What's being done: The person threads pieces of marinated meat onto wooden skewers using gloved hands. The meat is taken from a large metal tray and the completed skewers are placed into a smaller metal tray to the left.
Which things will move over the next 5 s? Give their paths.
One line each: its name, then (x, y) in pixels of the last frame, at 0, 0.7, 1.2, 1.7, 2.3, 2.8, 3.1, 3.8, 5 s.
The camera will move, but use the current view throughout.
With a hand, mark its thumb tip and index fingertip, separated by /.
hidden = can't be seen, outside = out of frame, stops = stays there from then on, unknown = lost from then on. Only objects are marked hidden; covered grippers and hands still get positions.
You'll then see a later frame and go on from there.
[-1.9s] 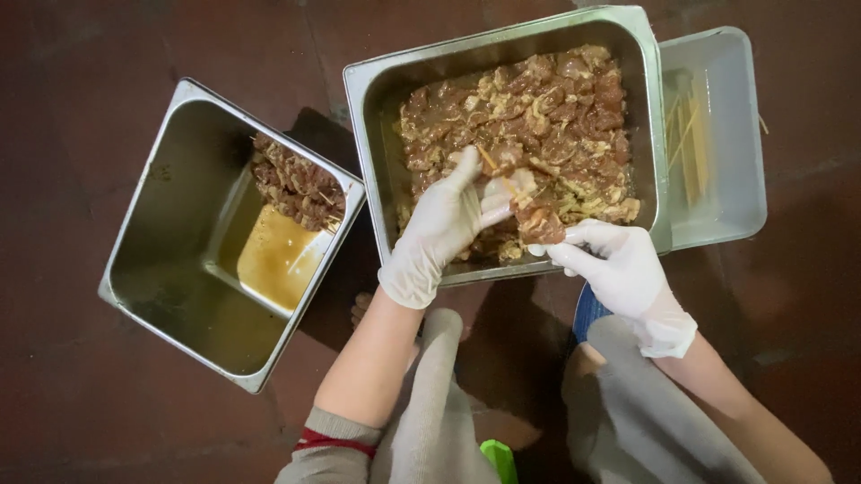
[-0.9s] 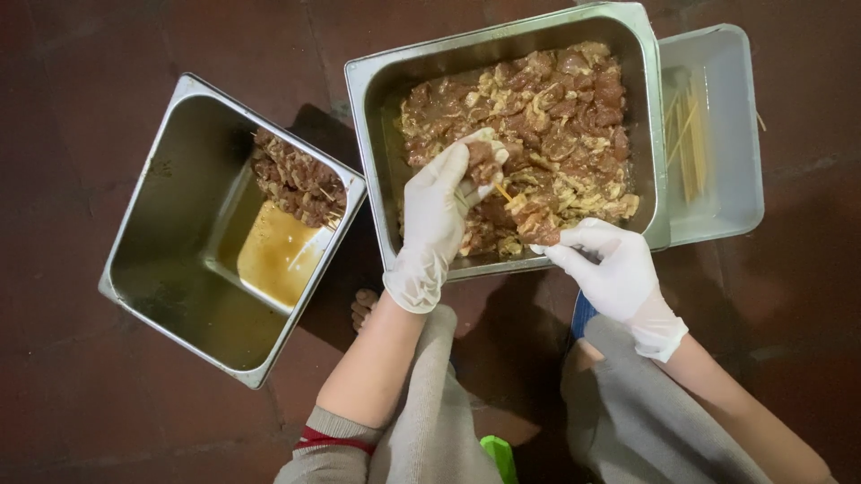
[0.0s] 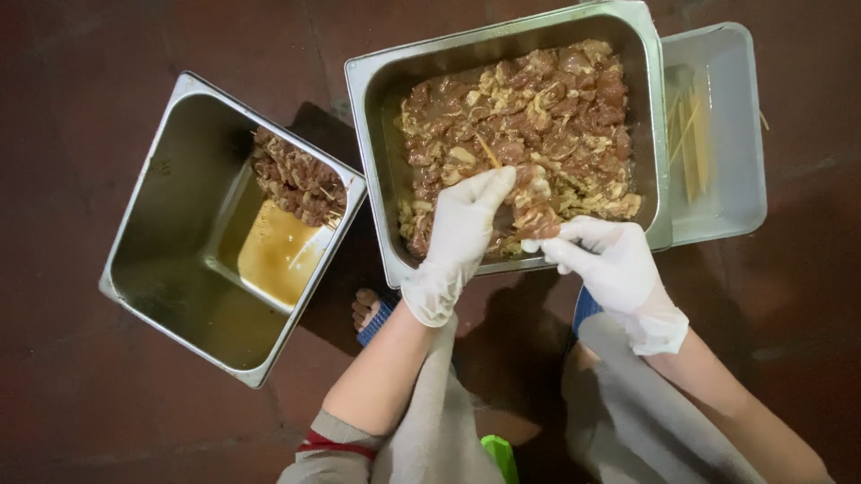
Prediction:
wooden skewer with meat: (525, 202) (522, 185) (521, 195) (497, 194) (521, 197) (557, 176) (554, 179) (528, 206) (517, 202)
small brown meat piece: (519, 184) (515, 175) (515, 173) (487, 177) (508, 166) hidden hidden hidden hidden
left hand: (512, 168)/(508, 167) (554, 188)/(544, 176) (534, 182)/(533, 167) (510, 194)/(516, 161) (519, 171)/(523, 164) (457, 163)/(464, 167) (477, 164)/(477, 157) (467, 147)/(463, 136) (463, 150)/(458, 129)
right hand: (546, 248)/(545, 249) (531, 235)/(535, 235) (537, 197)/(539, 177) (695, 146)/(696, 134) (531, 247)/(531, 243) (569, 226)/(568, 222) (574, 231)/(572, 229) (563, 240)/(562, 236) (551, 249)/(552, 256)

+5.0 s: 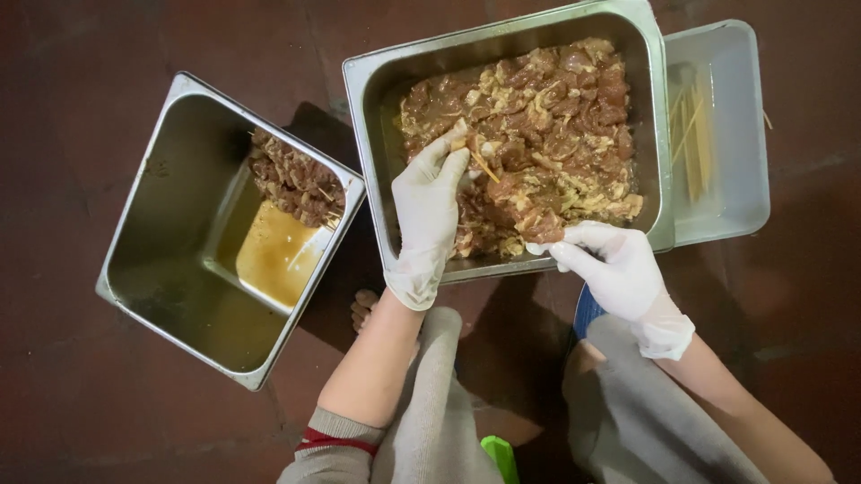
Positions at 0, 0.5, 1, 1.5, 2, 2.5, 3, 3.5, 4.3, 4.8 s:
wooden skewer with meat: (519, 203) (519, 204) (520, 204) (517, 206) (517, 212) (512, 201) (516, 190) (508, 197) (629, 169) (539, 204)
pale fatty meat piece: (461, 144) (461, 143) (468, 145) (465, 156) (479, 164) (485, 152) hidden hidden hidden hidden
reddish-brown meat chunk: hidden hidden hidden hidden hidden hidden hidden hidden (593, 112) (492, 148)
left hand: (465, 150)/(460, 129) (460, 153)/(461, 131) (471, 159)/(475, 132) (458, 157)/(459, 140) (473, 160)/(485, 144) (498, 162)/(511, 157) (552, 195)/(541, 182) (508, 178)/(507, 170) (587, 128)/(598, 104) (501, 174)/(491, 135)
right hand: (554, 250)/(555, 257) (547, 251)/(544, 255) (545, 247)/(544, 253) (547, 250)/(548, 255) (542, 255)/(545, 268) (534, 247)/(544, 263) (532, 240)/(535, 245) (531, 253)/(531, 249) (630, 232)/(633, 232) (566, 257)/(568, 258)

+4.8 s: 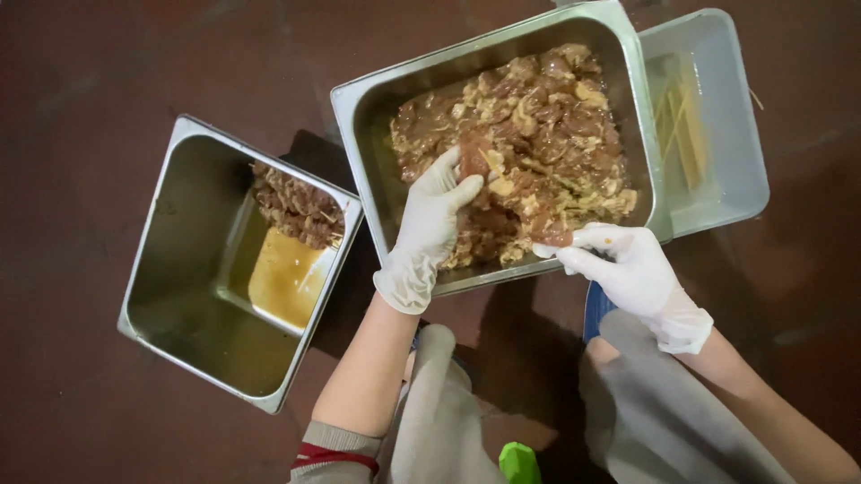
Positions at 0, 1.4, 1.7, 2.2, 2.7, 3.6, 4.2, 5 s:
wooden skewer with meat: (525, 206) (580, 164) (527, 205) (518, 208) (516, 202) (517, 197) (509, 193) (507, 206)
reddish-brown meat chunk: (474, 155) (470, 162) (461, 150) (453, 147) (464, 145) (474, 164) (472, 159) (480, 177)
left hand: (484, 179)/(472, 142) (459, 147)/(471, 129) (461, 150)/(458, 127) (472, 150)/(455, 117) (477, 153)/(469, 120) (455, 138)/(490, 130) (437, 143)/(447, 117) (471, 155)/(483, 143)
right hand: (556, 256)/(558, 257) (596, 228)/(593, 228) (570, 254)/(573, 247) (565, 254)/(567, 240) (567, 243)/(562, 240) (574, 235)/(565, 232) (561, 243)/(563, 241) (548, 252)/(551, 264)

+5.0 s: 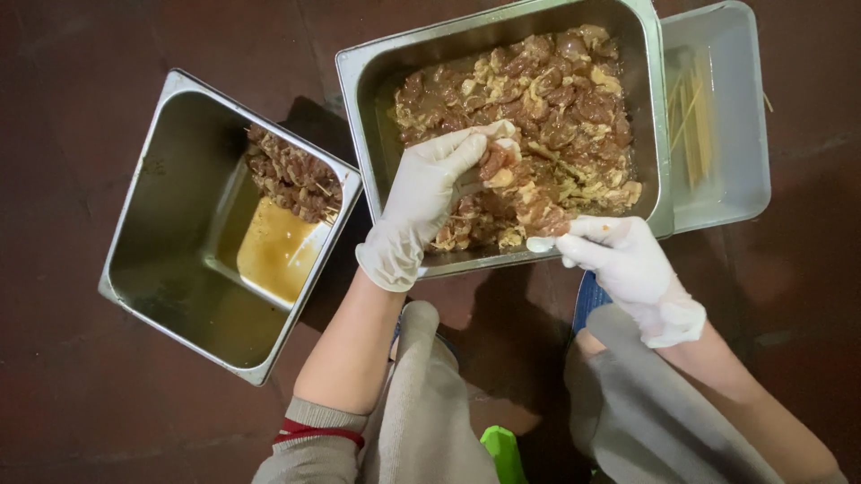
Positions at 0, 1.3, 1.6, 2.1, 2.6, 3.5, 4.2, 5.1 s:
wooden skewer with meat: (519, 191) (505, 164) (508, 164) (510, 162) (502, 169) (515, 159) (511, 192) (519, 174)
reddish-brown meat chunk: (494, 159) (485, 129) hidden hidden hidden hidden hidden hidden
left hand: (487, 135)/(499, 125) (510, 137)/(508, 136) (531, 148)/(521, 147) (553, 174)/(529, 134) (492, 128)/(505, 124) (541, 203)/(518, 151) (480, 161)/(475, 151) (526, 154)/(527, 121)
right hand: (556, 241)/(558, 253) (529, 225)/(531, 220) (530, 225)/(533, 221) (533, 223)/(534, 223) (524, 231)/(526, 230) (539, 212)/(535, 222) (560, 228)/(562, 231) (544, 229)/(554, 222)

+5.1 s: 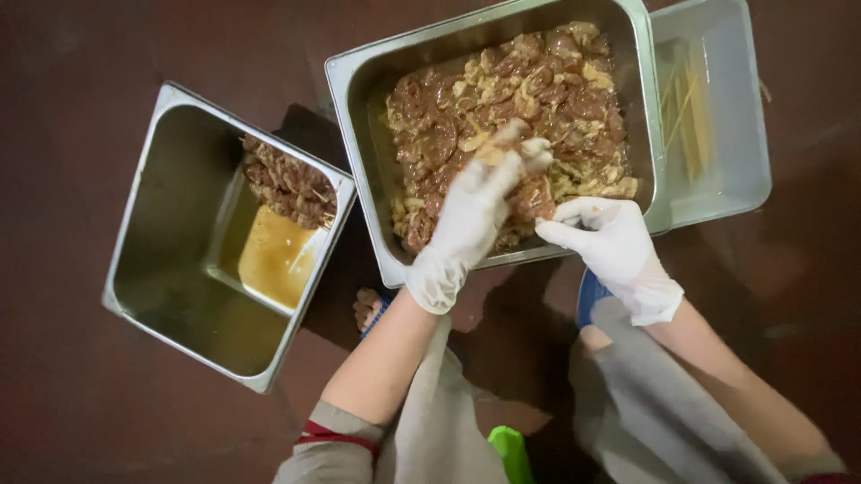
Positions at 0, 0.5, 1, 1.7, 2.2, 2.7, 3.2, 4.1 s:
wooden skewer with meat: (511, 175) (580, 141) (578, 142) (517, 190) (520, 181) (529, 185) (530, 182) (514, 176)
flat reddish meat slice: hidden hidden (436, 123) (444, 112) (466, 134) (468, 137) (489, 158) (472, 150)
left hand: (518, 155)/(518, 122) (439, 133)/(438, 118) (434, 135)/(444, 129) (464, 122)/(448, 104) (491, 133)/(463, 111) (476, 129)/(464, 117) (485, 149)/(493, 145) (459, 131)/(453, 124)
right hand: (538, 230)/(549, 222) (584, 203)/(590, 217) (591, 204)/(593, 214) (555, 241)/(557, 243) (552, 234)/(559, 230) (585, 225)/(582, 217) (588, 218)/(586, 220) (579, 228)/(579, 211)

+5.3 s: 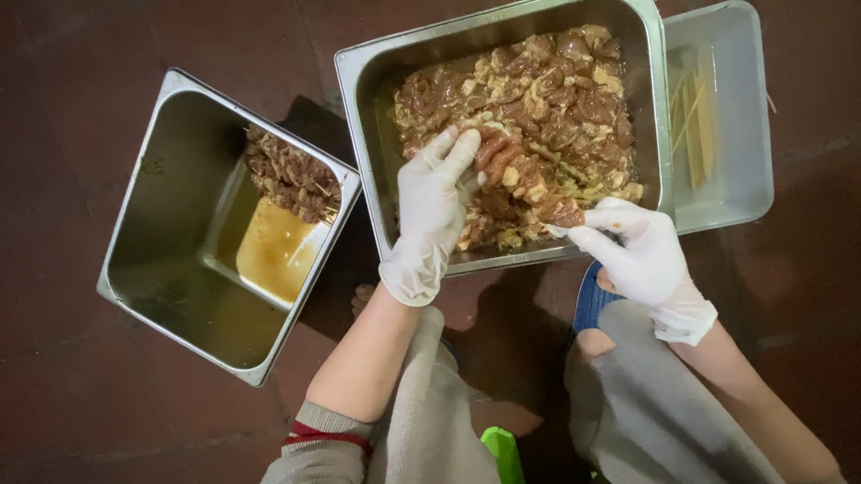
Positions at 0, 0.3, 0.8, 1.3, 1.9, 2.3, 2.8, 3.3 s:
wooden skewer with meat: (522, 177) (520, 175) (520, 189) (506, 175) (502, 164) (497, 172) (505, 149) (340, 145)
flat reddish meat slice: (492, 148) (490, 145) (497, 159) (481, 134) (481, 123) (472, 136) (489, 106) (299, 119)
left hand: (473, 136)/(467, 122) (461, 122)/(467, 100) (485, 135)/(498, 127) (529, 170)/(533, 126) (544, 184)/(530, 156) (487, 144)/(486, 123) (550, 191)/(534, 148) (216, 133)/(324, 135)
right hand: (571, 233)/(574, 227) (565, 232)/(569, 233) (566, 243)/(567, 252) (531, 241)/(538, 258) (527, 231)/(535, 223) (518, 234)/(523, 226) (528, 226)/(536, 218) (533, 227)/(522, 216)

